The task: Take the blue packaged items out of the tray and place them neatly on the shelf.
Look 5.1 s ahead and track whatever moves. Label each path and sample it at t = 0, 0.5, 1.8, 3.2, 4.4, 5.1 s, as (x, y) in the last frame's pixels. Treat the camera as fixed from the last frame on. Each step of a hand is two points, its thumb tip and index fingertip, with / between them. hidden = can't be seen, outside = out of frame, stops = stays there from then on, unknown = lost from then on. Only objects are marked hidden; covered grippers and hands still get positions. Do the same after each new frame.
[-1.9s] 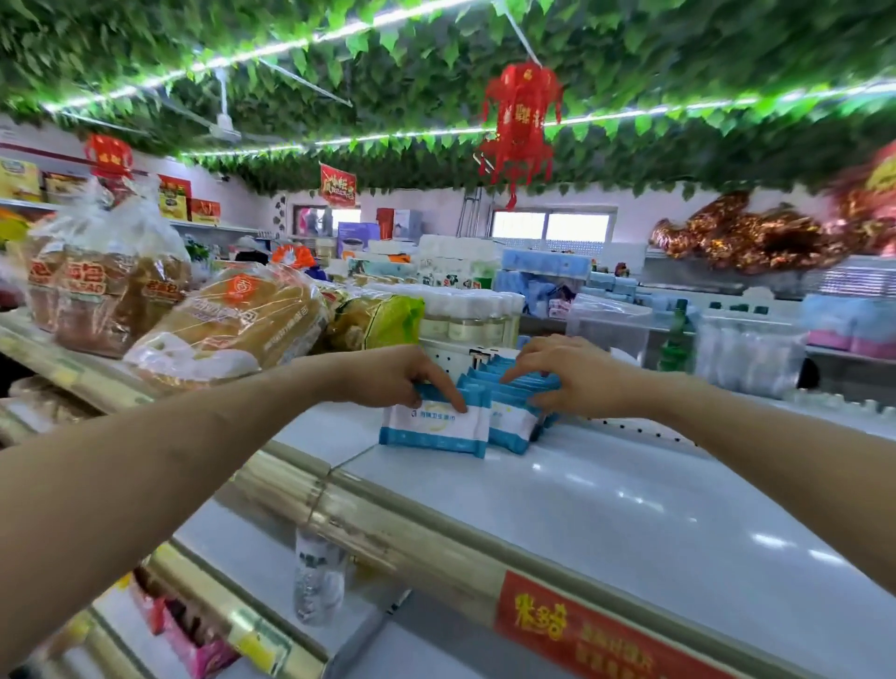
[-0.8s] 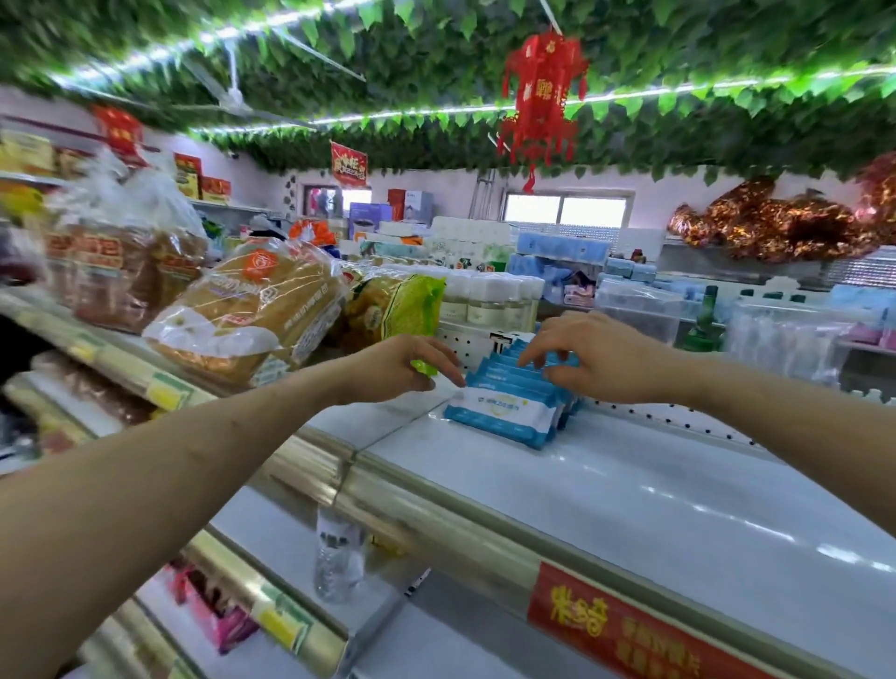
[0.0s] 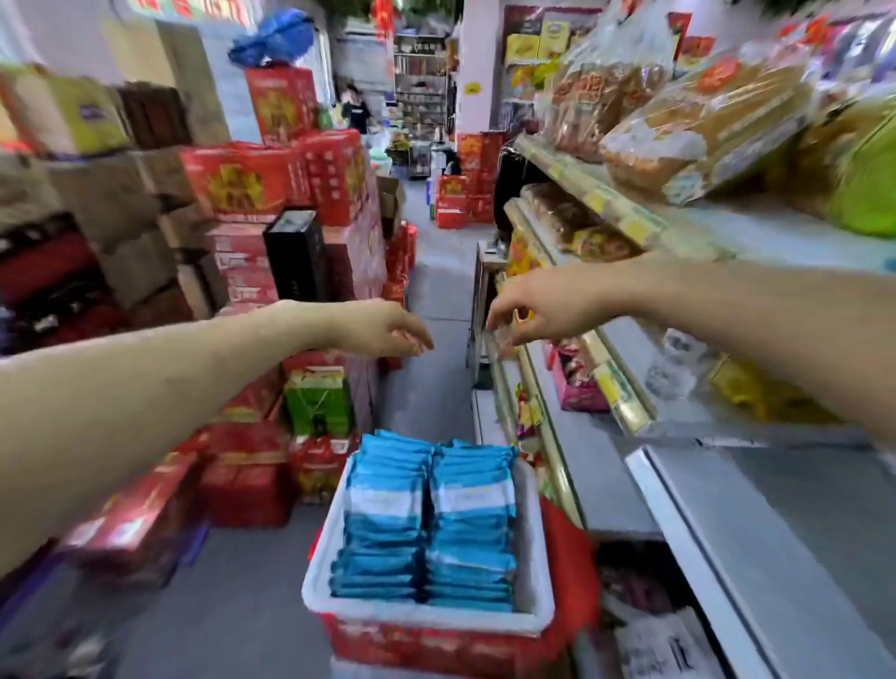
blue and white wipes packet: (384, 501) (384, 501) (507, 188) (875, 218) outside outside
blue and white wipes packet: (472, 496) (472, 496) (710, 156) outside hidden hidden
left hand: (415, 351)/(428, 349) (376, 504)/(396, 503) (498, 188)/(524, 193) (848, 209)/outside outside (453, 322)/(472, 318)
right hand: (510, 340)/(495, 328) (483, 500)/(468, 497) (719, 157)/(683, 130) outside outside (524, 336)/(513, 328)

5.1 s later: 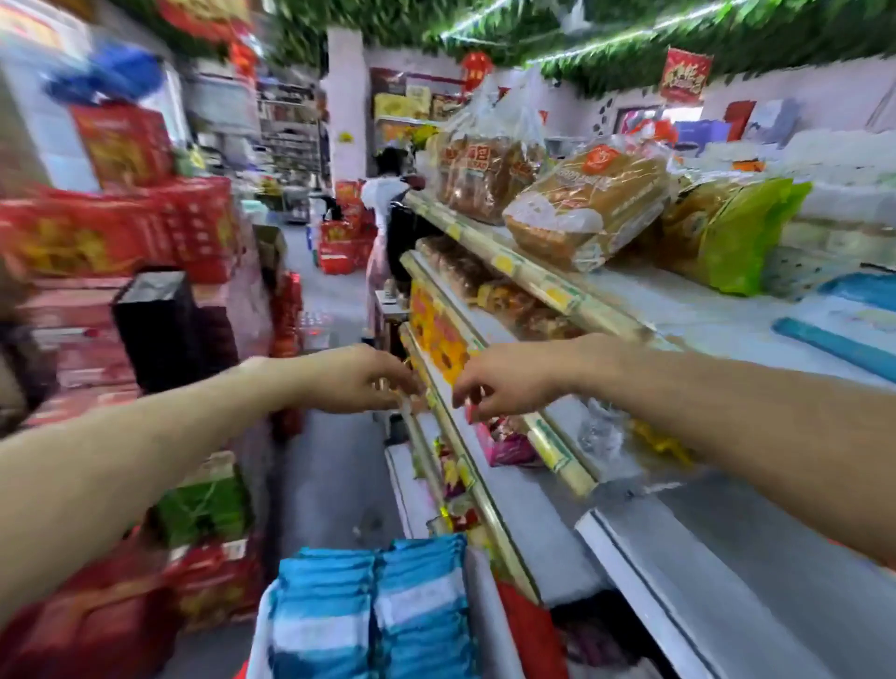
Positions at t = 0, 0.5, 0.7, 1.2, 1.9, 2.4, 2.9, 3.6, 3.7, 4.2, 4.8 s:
blue and white wipes packet: (321, 630) (321, 630) (321, 630) (325, 636) (368, 446) (547, 254) (709, 259) (843, 321) (852, 324) (846, 332) (846, 332)
blue and white wipes packet: (420, 599) (420, 599) (420, 599) (418, 618) (450, 422) (771, 264) (853, 326) hidden hidden hidden hidden
left hand: (385, 414)/(405, 404) (285, 628)/(312, 613) (295, 639)/(320, 633) (285, 660)/(315, 640) (362, 453)/(382, 444) (540, 245)/(573, 247) (691, 246)/(738, 246) (804, 300)/(861, 305) (821, 307)/(877, 314) (759, 287)/(792, 295) (383, 370)/(410, 364)
right hand: (469, 423)/(453, 413) (436, 590)/(417, 593) (451, 614)/(428, 622) (455, 615)/(425, 629) (475, 415)/(442, 427) (838, 278)/(734, 252) (853, 353)/(828, 297) outside outside outside (452, 390)/(438, 388)

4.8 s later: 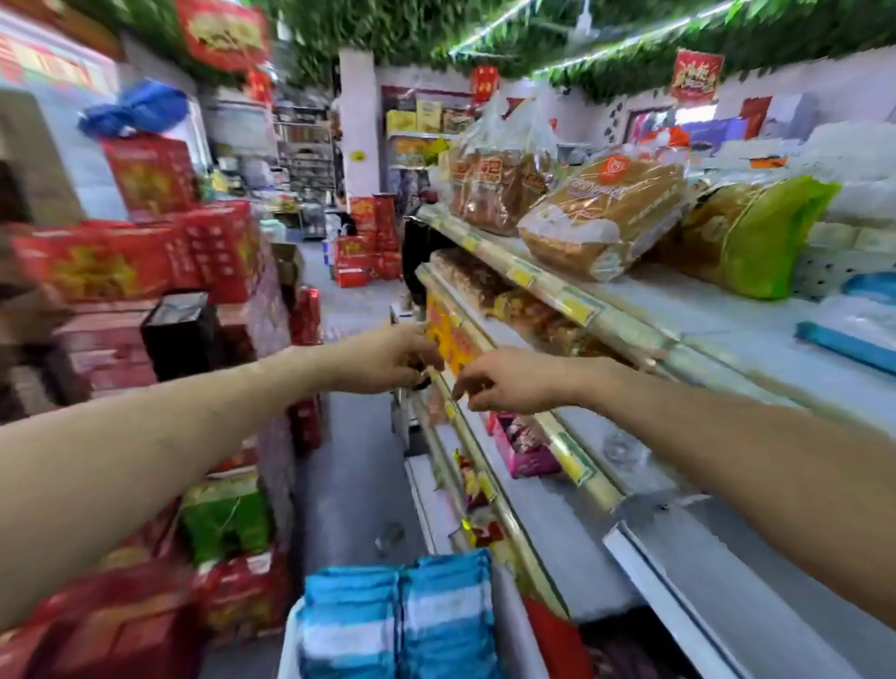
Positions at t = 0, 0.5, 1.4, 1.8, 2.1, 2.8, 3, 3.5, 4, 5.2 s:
blue and white wipes packet: (347, 637) (347, 637) (382, 456) (668, 259) (893, 247) outside outside outside outside hidden
blue and white wipes packet: (448, 605) (448, 605) (484, 405) outside outside outside outside outside hidden hidden
left hand: (401, 390)/(427, 382) (311, 638)/(331, 645) (373, 435)/(408, 443) (665, 251)/(705, 250) (853, 241)/outside outside outside outside outside (346, 462)/(353, 452)
right hand: (470, 409)/(457, 406) (453, 612)/(436, 610) (531, 382)/(491, 394) outside outside outside outside outside outside (429, 459)/(417, 458)

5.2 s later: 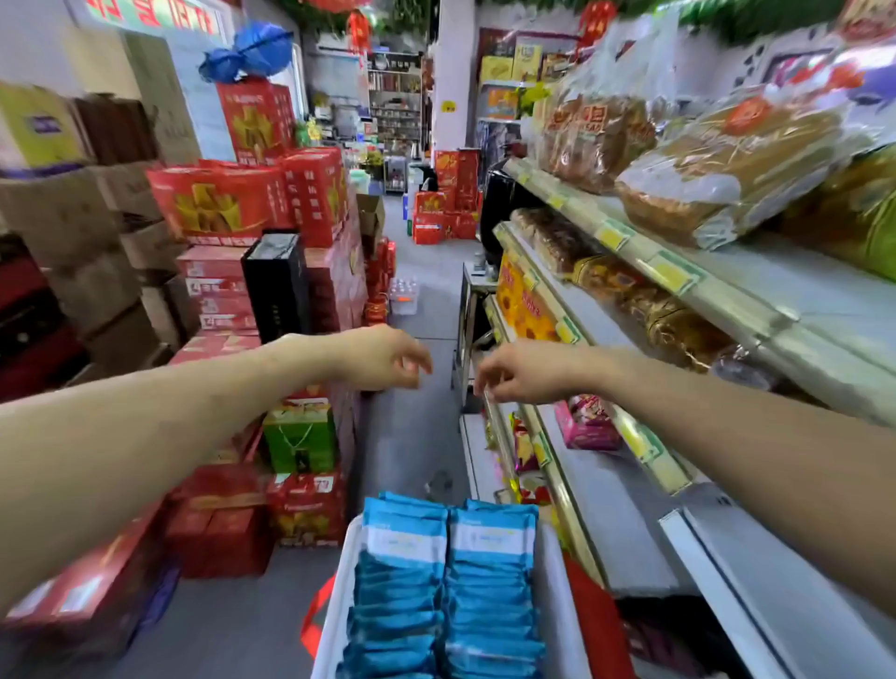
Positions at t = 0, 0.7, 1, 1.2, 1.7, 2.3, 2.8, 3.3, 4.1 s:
blue and white wipes packet: (405, 540) (405, 540) (397, 559) (399, 533) (506, 285) outside outside outside outside
blue and white wipes packet: (491, 538) (491, 538) (480, 551) (484, 549) (627, 335) outside outside outside hidden
left hand: (415, 397)/(422, 390) (380, 563)/(401, 566) (378, 554)/(402, 572) (385, 529)/(404, 541) (488, 279)/(515, 278) outside outside outside outside
right hand: (494, 408)/(481, 405) (499, 550)/(482, 543) (504, 554)/(483, 551) (517, 559)/(483, 565) (661, 311)/(601, 323) outside outside unknown

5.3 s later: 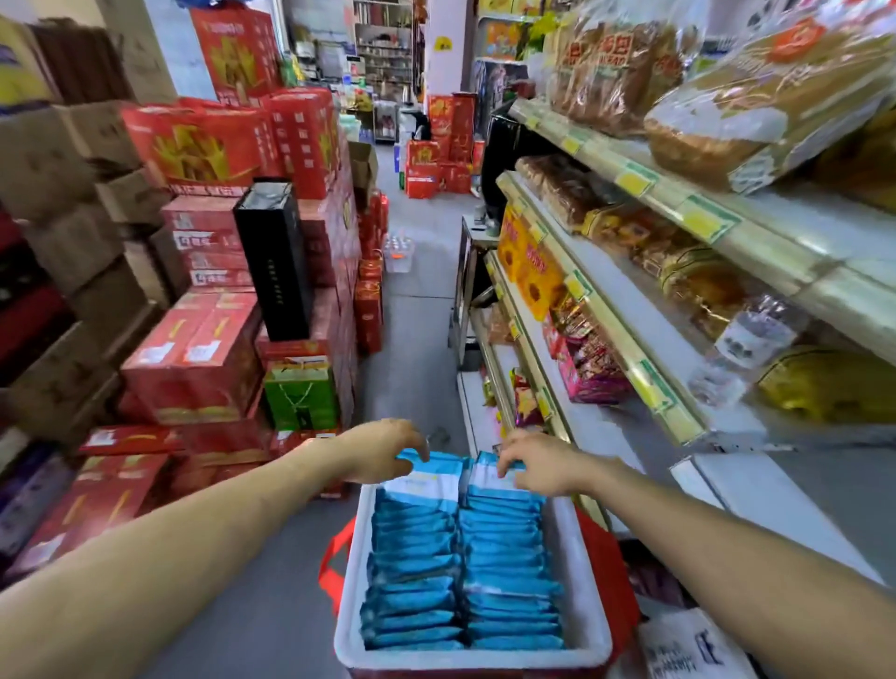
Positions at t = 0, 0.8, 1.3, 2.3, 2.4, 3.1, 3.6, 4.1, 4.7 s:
blue and white wipes packet: (421, 482) (427, 476) (662, 147) outside outside outside outside stops
blue and white wipes packet: (501, 477) (523, 417) (829, 157) outside outside hidden hidden hidden hidden
left hand: (404, 468)/(419, 463) (411, 457)/(433, 473) (647, 142)/(686, 144) outside outside outside outside (463, 377)/(466, 369) (420, 489)/(442, 493)
right hand: (520, 477)/(503, 477) (535, 415)/(515, 419) (871, 163)/(832, 141) outside outside unknown

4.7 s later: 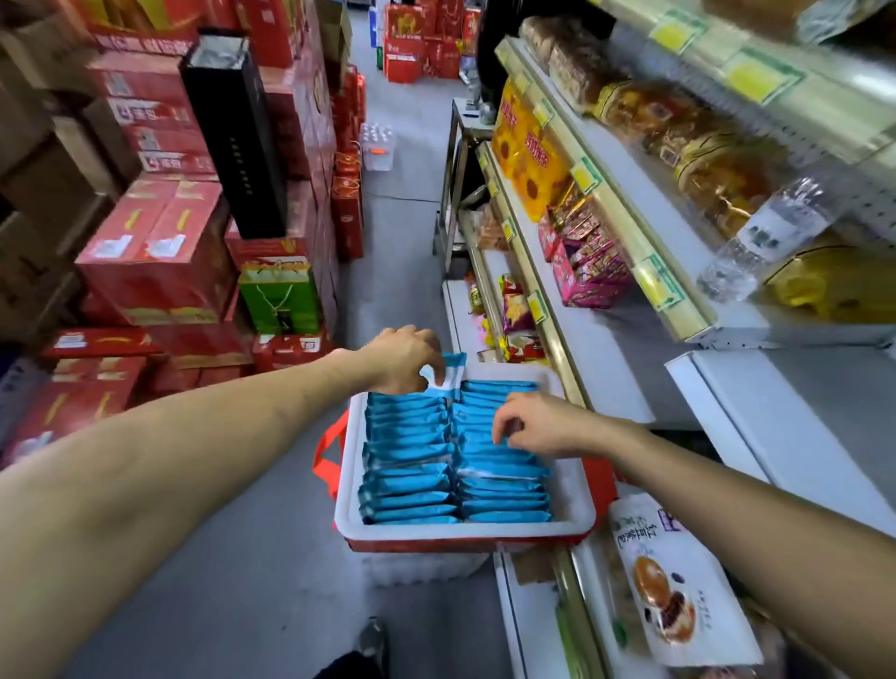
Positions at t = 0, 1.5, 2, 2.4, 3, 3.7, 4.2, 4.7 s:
blue and white wipes packet: (427, 374) outside outside outside outside hidden hidden hidden
left hand: (414, 383)/(437, 388) outside outside outside outside outside (448, 323)/(442, 303) (424, 481)/(438, 489)
right hand: (513, 442)/(498, 448) outside outside outside unknown

